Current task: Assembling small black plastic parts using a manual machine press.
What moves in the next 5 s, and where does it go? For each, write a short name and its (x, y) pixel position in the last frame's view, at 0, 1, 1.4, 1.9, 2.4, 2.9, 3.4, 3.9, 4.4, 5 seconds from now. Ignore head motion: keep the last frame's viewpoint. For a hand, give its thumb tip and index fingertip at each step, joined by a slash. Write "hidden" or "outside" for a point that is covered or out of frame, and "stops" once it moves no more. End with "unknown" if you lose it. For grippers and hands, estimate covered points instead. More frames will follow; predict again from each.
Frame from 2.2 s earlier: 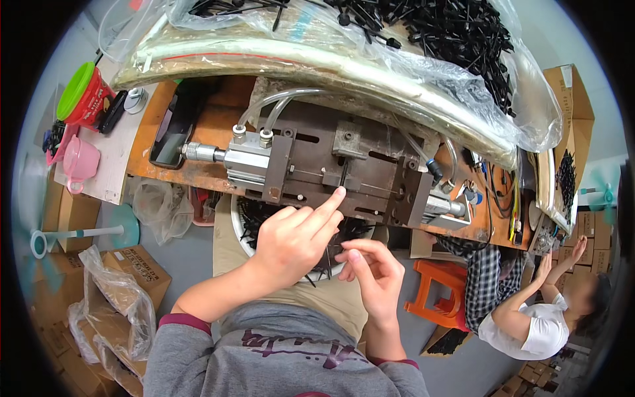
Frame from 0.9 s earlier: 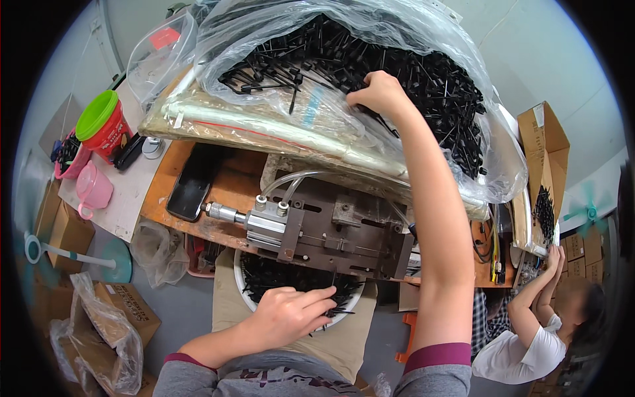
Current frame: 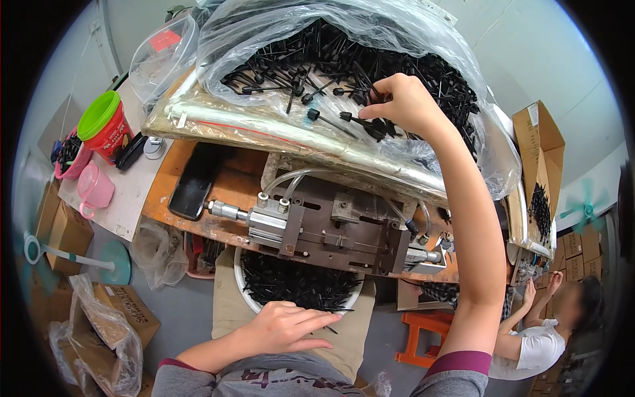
black plastic applicator stem: hidden hidden (353, 266) (323, 272) (351, 261) (341, 236) (337, 246) hidden hidden hidden
black plastic applicator stem: hidden hidden hidden hidden hidden (296, 275) (302, 276) (359, 271) (340, 247) (341, 234)
bunch of black plastic stems: (377, 99) (392, 255) (307, 256) (315, 268) (301, 271) (287, 282) (298, 284) (292, 317) (295, 325) (269, 303)
left hand: (330, 345)/(340, 316) (340, 285)/(345, 246) (314, 265)/(325, 269) (337, 281)/(338, 278) (300, 282)/(302, 293) (262, 272)/(307, 291) (279, 271)/(322, 273) (295, 326)/(292, 317) (297, 330)/(295, 323) (306, 304)/(312, 298)
right hand: (366, 113)/(378, 106) (354, 260)/(349, 255) (354, 275)/(345, 287) (333, 302)/(335, 286) (338, 294)/(349, 286) (333, 275)/(338, 268) (310, 319)/(322, 298) (346, 299)/(358, 285) (330, 282)/(337, 275) (334, 276)/(338, 266)

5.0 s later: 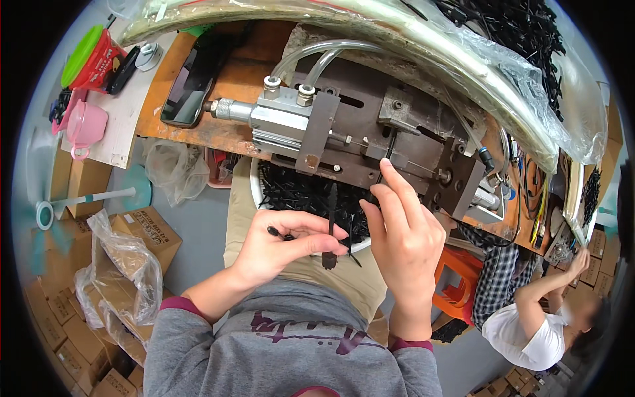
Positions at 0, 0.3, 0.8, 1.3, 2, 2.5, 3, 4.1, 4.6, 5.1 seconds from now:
black plastic applicator stem: (390, 147) (384, 167) hidden hidden hidden hidden hidden hidden hidden hidden
black plastic applicator stem: (331, 224) (337, 216) (389, 150) (391, 142) hidden hidden hidden hidden hidden hidden
bunch of black plastic stems: (281, 235) (284, 230) (322, 218) (349, 186) (388, 146) (390, 145) (392, 159) hidden hidden hidden
bunch of black plastic stems: hidden hidden hidden hidden outside (559, 56) (435, 243) (466, 223) (464, 247) (411, 237)
black plastic applicator stem: hidden hidden hidden hidden hidden hidden hidden (402, 208) (390, 148) (386, 165)
left hand: (329, 242)/(338, 232) (333, 240)/(345, 227) (326, 256)/(340, 186) (334, 248)/(344, 217) (367, 208)/(374, 192) (374, 212)/(381, 190) (375, 230)/(388, 201) (364, 251)/(384, 231) (365, 208)/(373, 192) (394, 266)/(400, 231)
right hand: (372, 204)/(380, 193) (339, 269)/(345, 257) (373, 208)/(381, 197) (380, 189)/(396, 172) (448, 15)/(442, 0) (516, 38)/(523, 23) (419, 208)/(427, 197) (431, 223)/(435, 206) (429, 235)/(449, 223) (399, 229)/(411, 209)

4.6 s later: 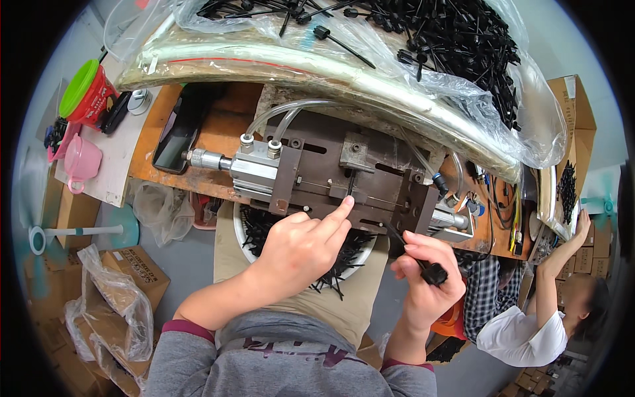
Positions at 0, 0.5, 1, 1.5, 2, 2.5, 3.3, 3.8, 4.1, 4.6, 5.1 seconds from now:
bunch of black plastic stems: (422, 263) (374, 261) (408, 267) (372, 205) (350, 185) (341, 206) hidden hidden hidden hidden hidden
black plastic applicator stem: (350, 186) (347, 201) hidden hidden hidden hidden hidden hidden hidden hidden hidden
black plastic applicator stem: hidden (357, 269) (351, 187) hidden hidden hidden hidden hidden hidden hidden hidden
black plastic applicator stem: (342, 45) (342, 45) (342, 45) (342, 45) (350, 52) hidden hidden (344, 197) (341, 186) (351, 183) (349, 184)
left hand: (334, 240)/(339, 226) (361, 287)/(361, 256) (337, 240)/(341, 225) (348, 171)/(356, 151) (331, 40)/(335, 35) (326, 63)/(331, 57) (289, 222)/(297, 215) (328, 255)/(334, 232) (330, 250)/(332, 232) (337, 238)/(340, 226) (334, 236)/(337, 226)
right hand: (391, 257)/(407, 244) (365, 256)/(371, 236) (378, 283)/(413, 238) (357, 249)/(365, 239) (339, 239)/(345, 229) (367, 198)/(378, 185) (315, 191)/(316, 182) (393, 132)/(390, 118) (419, 63)/(439, 59) (410, 75)/(410, 52) (418, 49)/(420, 42)

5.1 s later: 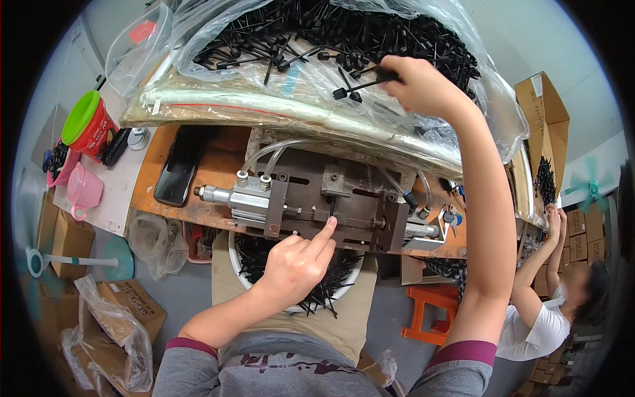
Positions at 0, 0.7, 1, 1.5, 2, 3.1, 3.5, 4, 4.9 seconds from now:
black plastic applicator stem: (385, 75) (361, 212) (372, 223) (390, 242) (351, 235) hidden hidden hidden hidden
black plastic applicator stem: hidden (355, 207) (334, 216) (332, 209) (332, 210) hidden hidden hidden hidden
left hand: (323, 256)/(325, 246) (336, 270)/(332, 240) (327, 267)/(330, 253) (324, 260)/(327, 245) (323, 259)/(327, 246) (310, 305)/(308, 297) (291, 307)/(293, 298) (269, 292)/(250, 273) (274, 279)/(253, 262)
right hand: (384, 84)/(386, 76) (347, 249)/(344, 225) (374, 239)/(390, 208) (373, 256)/(386, 244) (346, 272)/(348, 260) (348, 172)/(353, 155) (357, 70)/(357, 57) unknown

